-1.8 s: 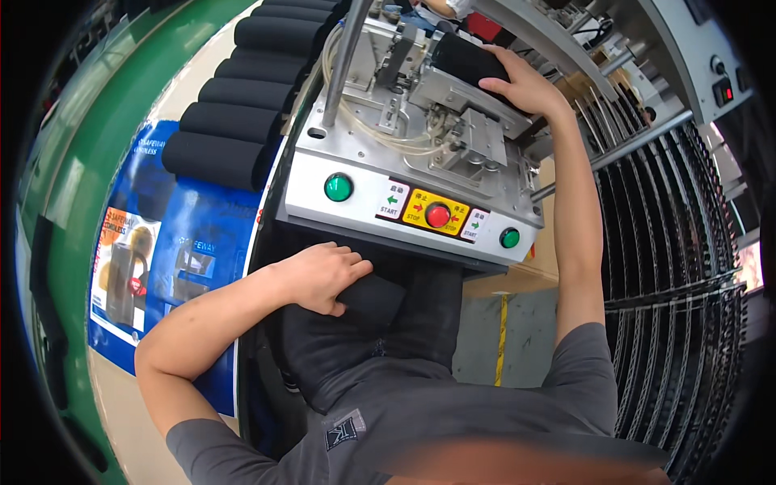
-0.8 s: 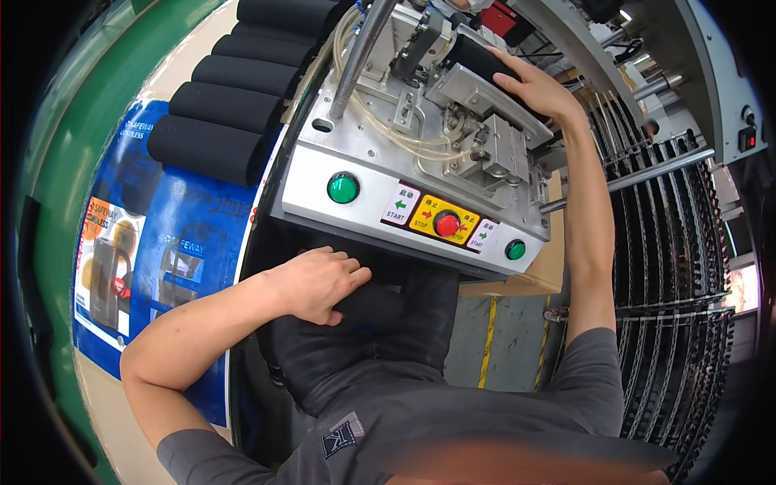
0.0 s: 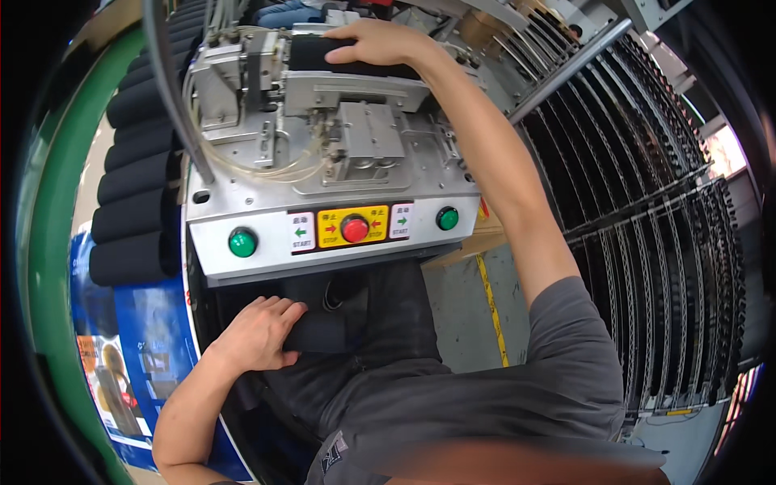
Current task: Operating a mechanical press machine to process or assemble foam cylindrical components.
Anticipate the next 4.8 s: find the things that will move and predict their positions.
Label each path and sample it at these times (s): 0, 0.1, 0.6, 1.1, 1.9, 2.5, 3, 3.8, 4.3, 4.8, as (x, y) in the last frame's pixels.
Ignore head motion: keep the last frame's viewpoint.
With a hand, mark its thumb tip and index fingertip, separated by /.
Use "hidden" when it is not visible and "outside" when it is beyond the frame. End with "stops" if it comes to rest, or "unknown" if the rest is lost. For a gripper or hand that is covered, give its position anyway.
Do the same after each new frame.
black fabric-covered cylindrical sleeve: (309, 331) (309, 329) (305, 322) (265, 294) (264, 296) (260, 293) (255, 290) (193, 300) (191, 285) (189, 300)
black fabric-covered cylindrical sleeve: (346, 56) (343, 57) (326, 60) (358, 56) stops
left hand: (292, 353)/(301, 311) (292, 353)/(300, 311) (287, 345)/(299, 304) (252, 320)/(241, 276) (252, 311)/(243, 273) (249, 307)/(240, 269) (251, 303)/(232, 261) (173, 286)/(204, 248) (162, 280)/(202, 245) (153, 285)/(198, 250)
right hand: (327, 60)/(330, 38) (328, 60)/(327, 38) (315, 62)/(317, 47) (447, 171)/(459, 140) (337, 275)/(318, 259) (296, 266)/(278, 254) (292, 258)/(279, 239) (288, 284)/(272, 308) (239, 316)/(234, 323) (241, 326)/(234, 344)

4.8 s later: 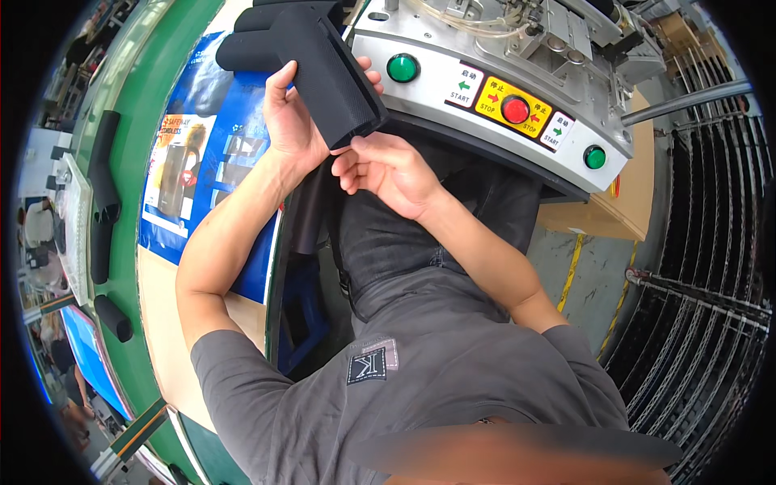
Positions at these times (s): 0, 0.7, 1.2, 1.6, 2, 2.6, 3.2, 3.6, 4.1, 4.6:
black fabric-covered cylindrical sleeve: (330, 76) (328, 64) outside outside outside outside stops
black fabric-covered cylindrical sleeve: outside outside outside outside outside outside outside outside outside (452, 170)
black fabric-covered cylindrical sleeve: (103, 188) (103, 188) (103, 188) (103, 188) (103, 188) (92, 187) (71, 335) (517, 158) (569, 174) (619, 36)
left hand: (290, 65)/(354, 55) (291, 50)/(341, 44) outside outside outside (112, 183)/(99, 184) (183, 131)/(181, 32) (551, 37)/outside outside (424, 184)/(466, 139)
right hand: (359, 139)/(341, 153) (418, 142)/(407, 144) (423, 201)/(422, 198) (421, 188)/(415, 190) (424, 190)/(418, 193) (423, 204)/(421, 201) (391, 206)/(391, 139) (497, 186)/(508, 129) (599, 200)/(554, 151) (619, 81)/(657, 35)

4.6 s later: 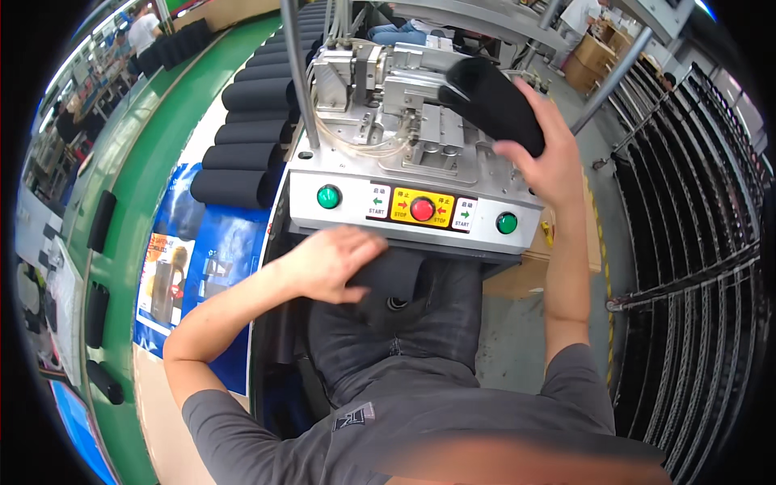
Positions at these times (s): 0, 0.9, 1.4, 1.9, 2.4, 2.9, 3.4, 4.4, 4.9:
black fabric-covered cylindrical sleeve: (378, 272) (377, 291) (371, 293) (372, 295) (372, 298) (360, 275) (332, 241) (294, 219) (294, 214)
black fabric-covered cylindrical sleeve: (495, 107) (431, 64) (431, 65) (428, 63) (429, 67) hidden hidden hidden hidden
left hand: (361, 287)/(383, 245) (349, 303)/(366, 272) (348, 302)/(362, 273) unknown
right hand: (496, 151)/(517, 90) (453, 77)/(439, 50) (454, 78)/(437, 51) (449, 74)/(435, 47) (448, 77)/(432, 58) (476, 118)/(471, 93) (502, 217)/(508, 196) (379, 312)/(379, 304) (382, 311)/(383, 304)

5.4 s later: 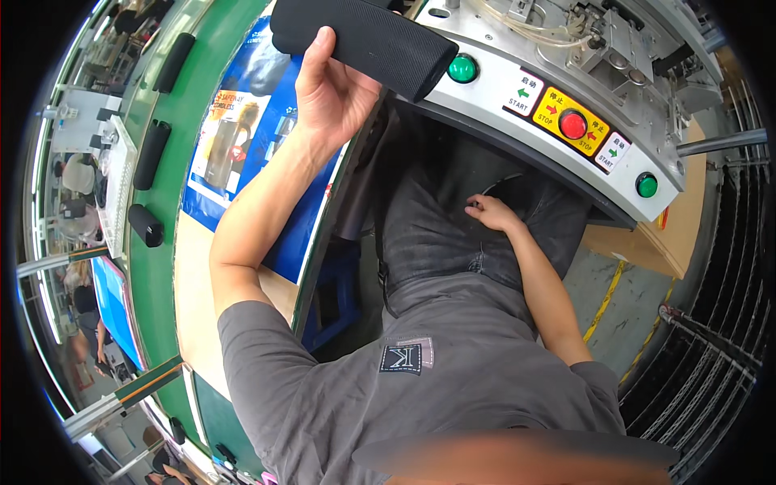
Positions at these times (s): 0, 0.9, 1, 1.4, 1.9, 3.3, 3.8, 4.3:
black fabric-covered cylindrical sleeve: (370, 42) outside outside outside outside stops
black fabric-covered cylindrical sleeve: (173, 63) (173, 63) (173, 63) (173, 63) (173, 63) outside (651, 220) (658, 222)
left hand: (330, 26)/(371, 10) outside outside outside (216, 58)/(197, 68) (173, 74)/(171, 67) (567, 158)/(583, 160) outside

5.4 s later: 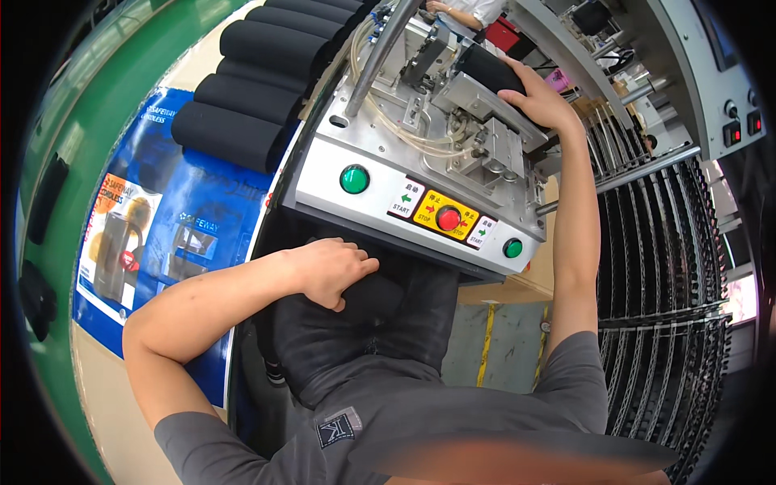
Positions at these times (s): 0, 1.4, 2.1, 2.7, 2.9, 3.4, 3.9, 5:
black fabric-covered cylindrical sleeve: (361, 291) (367, 298) (368, 297) (377, 270) (348, 238) (358, 236) (337, 208) (265, 74)
black fabric-covered cylindrical sleeve: (493, 73) (488, 68) (486, 71) (510, 91) (519, 99) stops
left hand: (337, 297)/(364, 268) (335, 304)/(359, 274) (334, 306)/(358, 277) (339, 285)/(372, 248) (317, 258)/(345, 213) (317, 240)/(348, 203) (309, 192)/(331, 187) (222, 79)/(263, 45)
right hand: (502, 91)/(503, 59) (501, 90)/(496, 56) (494, 90)/(486, 62) (558, 110)/(563, 91) (546, 200)/(558, 184) (419, 255)/(410, 241) (339, 293)/(338, 285) (337, 295)/(334, 284)

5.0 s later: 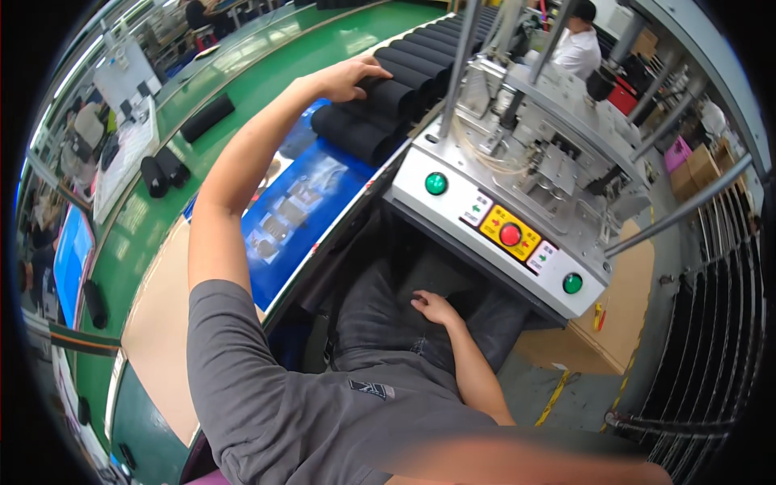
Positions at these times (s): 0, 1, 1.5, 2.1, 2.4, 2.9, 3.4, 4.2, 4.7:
black fabric-covered cylindrical sleeve: (579, 130) (579, 130) (579, 130) (579, 130) (581, 128) (576, 135) (432, 295) stops
black fabric-covered cylindrical sleeve: (207, 118) (215, 111) (232, 97) (456, 249) (546, 302) (590, 304) (579, 119) (555, 106) (559, 115)
left hand: (353, 95)/(385, 76) (205, 128)/(202, 109) (221, 113)/(213, 98) (447, 249)/(468, 210) (568, 129)/(579, 114) (545, 142)/(584, 115) (404, 288)/(437, 275) unknown
right hand: (413, 303)/(416, 295) (417, 314)/(422, 308) (406, 308)/(411, 301) (436, 283)/(468, 229) (514, 326)/(546, 287) (587, 329)/(586, 286) (593, 151)/(609, 116) (577, 128)/(575, 102) (580, 131)/(576, 108)

